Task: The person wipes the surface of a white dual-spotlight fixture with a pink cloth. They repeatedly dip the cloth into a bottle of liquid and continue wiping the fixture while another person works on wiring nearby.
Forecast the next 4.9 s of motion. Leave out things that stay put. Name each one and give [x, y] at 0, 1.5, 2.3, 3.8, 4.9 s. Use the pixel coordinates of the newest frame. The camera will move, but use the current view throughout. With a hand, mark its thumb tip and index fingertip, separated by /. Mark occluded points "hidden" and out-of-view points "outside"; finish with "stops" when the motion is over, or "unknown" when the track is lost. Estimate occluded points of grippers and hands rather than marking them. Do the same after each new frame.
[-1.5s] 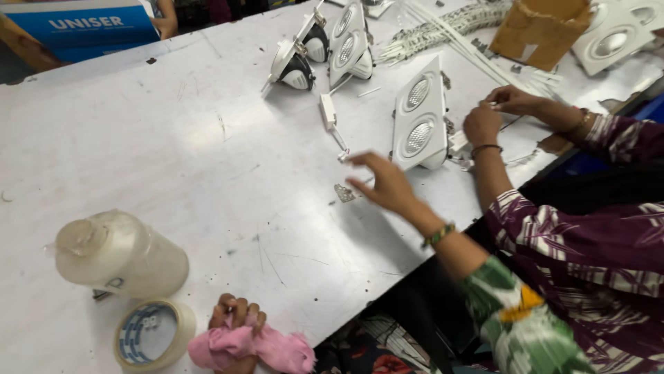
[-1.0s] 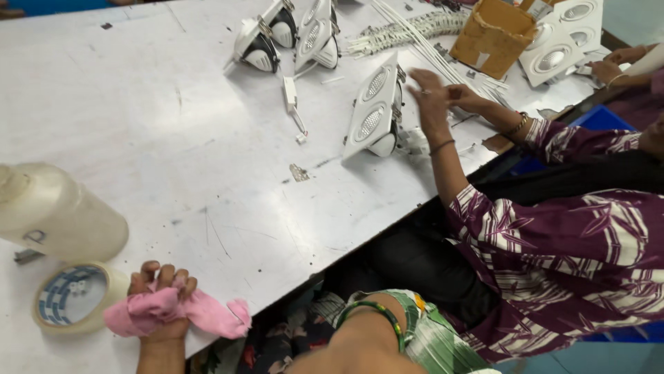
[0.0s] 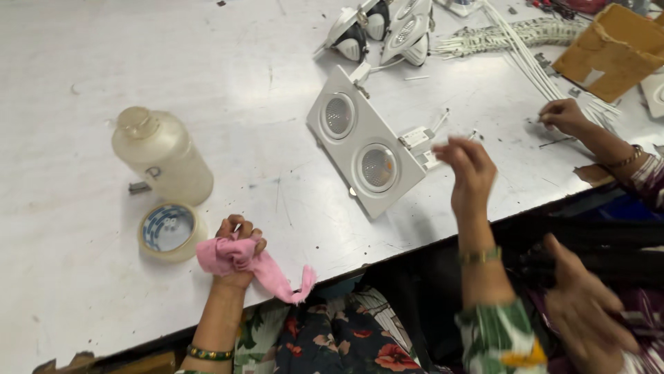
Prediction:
pink cloth: [247, 262] [345, 220] [346, 255] [355, 250] [355, 238]
white dual-spotlight fixture: [360, 141] [349, 174] [340, 179] [333, 185] [334, 183]
left hand: [222, 223]/[240, 213] [343, 220]/[342, 200] [361, 273]/[337, 237] [370, 271]/[385, 244] [368, 257]/[386, 239]
right hand: [453, 149]/[447, 137] [394, 198]/[370, 175] [381, 199]/[364, 176] [380, 201]/[369, 201] [384, 202]/[374, 190]

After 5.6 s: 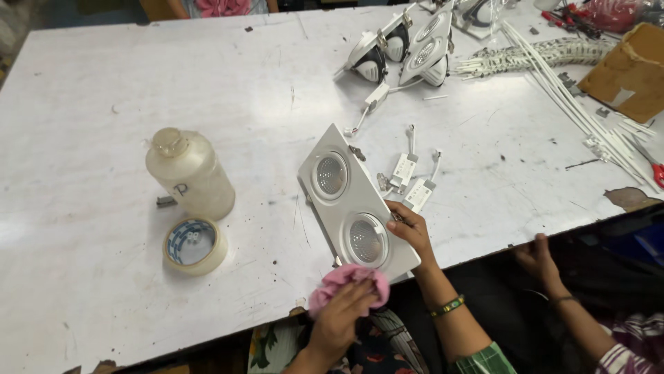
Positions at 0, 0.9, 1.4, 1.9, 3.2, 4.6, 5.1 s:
pink cloth: [348, 285] [314, 253] [342, 258] [348, 197] [325, 162] [308, 162] [312, 206]
left hand: [354, 300]/[373, 291] [328, 251]/[336, 229] [324, 231]/[338, 207] [347, 201]/[358, 179] [323, 163]/[326, 163] [314, 155]/[315, 129] [308, 173]/[311, 157]
right hand: [391, 224]/[379, 205] [381, 228]/[371, 195] [390, 228]/[378, 192] [393, 234]/[380, 197] [394, 238]/[372, 201] stops

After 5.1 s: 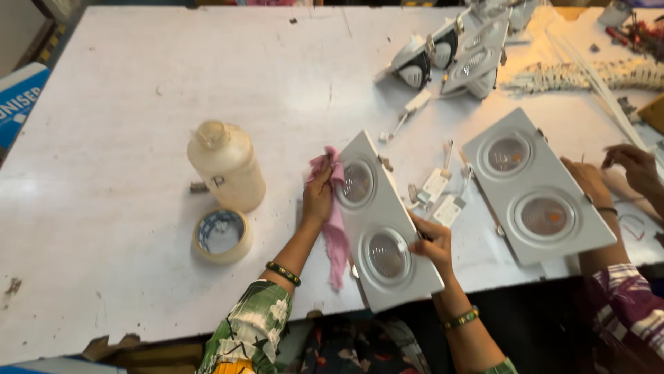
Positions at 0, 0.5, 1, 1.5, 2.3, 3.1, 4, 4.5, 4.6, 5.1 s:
pink cloth: [333, 208] [354, 252] [354, 262] [352, 352] [365, 288] [229, 146] [303, 220] [213, 130] [223, 132] [190, 137]
white dual-spotlight fixture: [373, 218] [378, 211] [378, 213] [375, 217] [389, 214] [387, 214] [385, 214] [388, 212] [389, 215] [394, 211]
off-white plastic bottle marked I.P: [228, 168] [228, 168] [228, 168] [228, 168] [228, 168] [240, 171] [266, 156] [248, 138] [240, 156] [228, 156]
left hand: [333, 175]/[338, 159] [350, 239]/[352, 211] [347, 257]/[354, 238] [336, 335]/[350, 326] [363, 286]/[372, 279] [253, 150]/[215, 122] [225, 178]/[273, 162] [250, 130]/[194, 97] [253, 140]/[204, 100] [152, 64]/[162, 71]
right hand: [416, 252]/[402, 212] [416, 247]/[406, 206] [415, 253]/[407, 209] [420, 252]/[408, 210] [445, 238]/[425, 206] [431, 242]/[420, 204] [428, 242]/[417, 206] [432, 241]/[421, 206] [435, 240]/[426, 204] [441, 236]/[423, 205]

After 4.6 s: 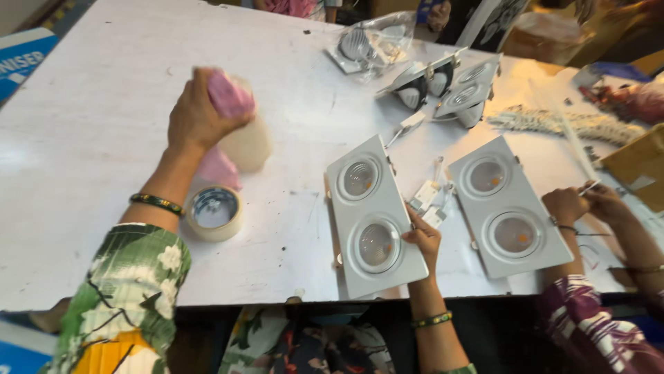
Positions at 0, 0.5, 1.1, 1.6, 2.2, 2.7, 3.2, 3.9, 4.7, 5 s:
pink cloth: [228, 106] [196, 105] [280, 260] [285, 269] [291, 268] [292, 271] [280, 272] [277, 276] stops
white dual-spotlight fixture: [370, 213] [375, 211] [368, 209] [368, 210] [356, 210] stops
left hand: [255, 118]/[217, 73] [176, 30]/[182, 40] [318, 254]/[317, 249] [327, 269]/[332, 237] [290, 247]/[303, 236] [302, 252]/[313, 242] [282, 259]/[295, 249] [278, 259]/[291, 248] [321, 275]/[322, 264] [325, 287]/[331, 260]
right hand: [411, 237]/[405, 204] [416, 234]/[402, 205] [408, 234]/[399, 202] [400, 232]/[403, 213] [405, 241]/[426, 205] [372, 214]/[376, 184] [512, 193]/[495, 185] [564, 183]/[552, 190] [386, 240]/[375, 222] [391, 245]/[375, 229]

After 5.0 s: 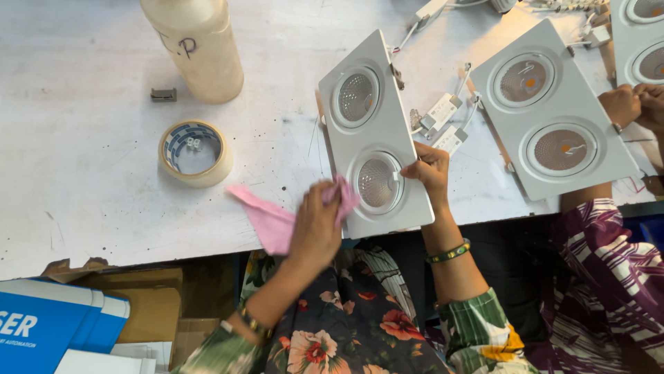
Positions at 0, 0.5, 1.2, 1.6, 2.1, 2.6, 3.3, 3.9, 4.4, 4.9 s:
pink cloth: [290, 218] [334, 205] [343, 219] [338, 208] [338, 226] [337, 220] [341, 273] [326, 207] [331, 220] [334, 198]
left hand: [340, 221]/[345, 193] [341, 229]/[346, 200] [336, 231]/[345, 206] [336, 229]/[343, 202] [331, 231]/[339, 205] [331, 235]/[338, 211] [346, 285]/[356, 272] [331, 210]/[330, 198] [335, 203]/[331, 194] [329, 206]/[333, 191]
right hand: [412, 173]/[392, 156] [411, 168]/[392, 154] [410, 170]/[391, 150] [402, 173]/[385, 148] [397, 170]/[382, 145] [397, 170]/[382, 145] [390, 166]/[380, 149] [398, 165]/[383, 147] [398, 167]/[382, 144] [402, 161]/[387, 144]

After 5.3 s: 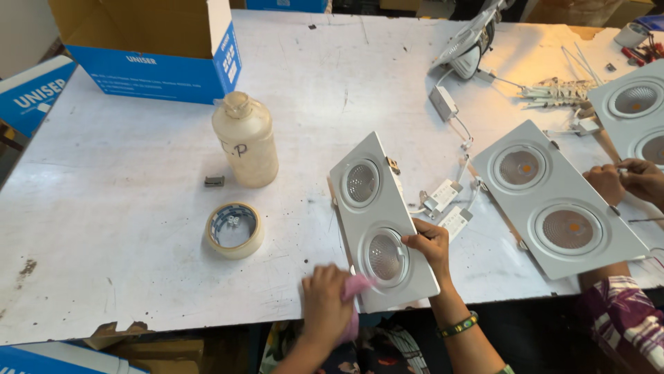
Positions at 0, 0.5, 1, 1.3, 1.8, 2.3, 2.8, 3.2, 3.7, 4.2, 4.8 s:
pink cloth: [354, 293] [247, 174] [246, 156] [257, 162] [260, 188] [301, 227] [241, 161] [224, 137] [332, 283] [334, 288] [344, 306]
white dual-spotlight fixture: [376, 218] [377, 219] [378, 219] [377, 219] [376, 221] [378, 221] [374, 219] [377, 220] [380, 221] [381, 221] [397, 212]
off-white plastic bottle marked I.P: [246, 140] [246, 140] [246, 140] [266, 146] [298, 156] [317, 167] [270, 168] [256, 163] stops
left hand: [353, 286]/[351, 271] [242, 116]/[236, 98] [235, 94]/[237, 81] [273, 135]/[237, 100] [270, 159]/[244, 140] [310, 194]/[293, 180] [271, 151]/[229, 101] [240, 108]/[227, 103] [348, 293]/[357, 270] [359, 291]/[357, 277] [349, 300]/[348, 286]
right hand: [409, 239]/[394, 227] [408, 237]/[395, 229] [411, 239]/[397, 229] [411, 241]/[397, 224] [404, 239]/[391, 219] [409, 239]/[396, 220] [400, 237]/[390, 218] [405, 236]/[398, 220] [414, 241]/[401, 229] [416, 243]/[402, 231] [447, 227]/[435, 226]

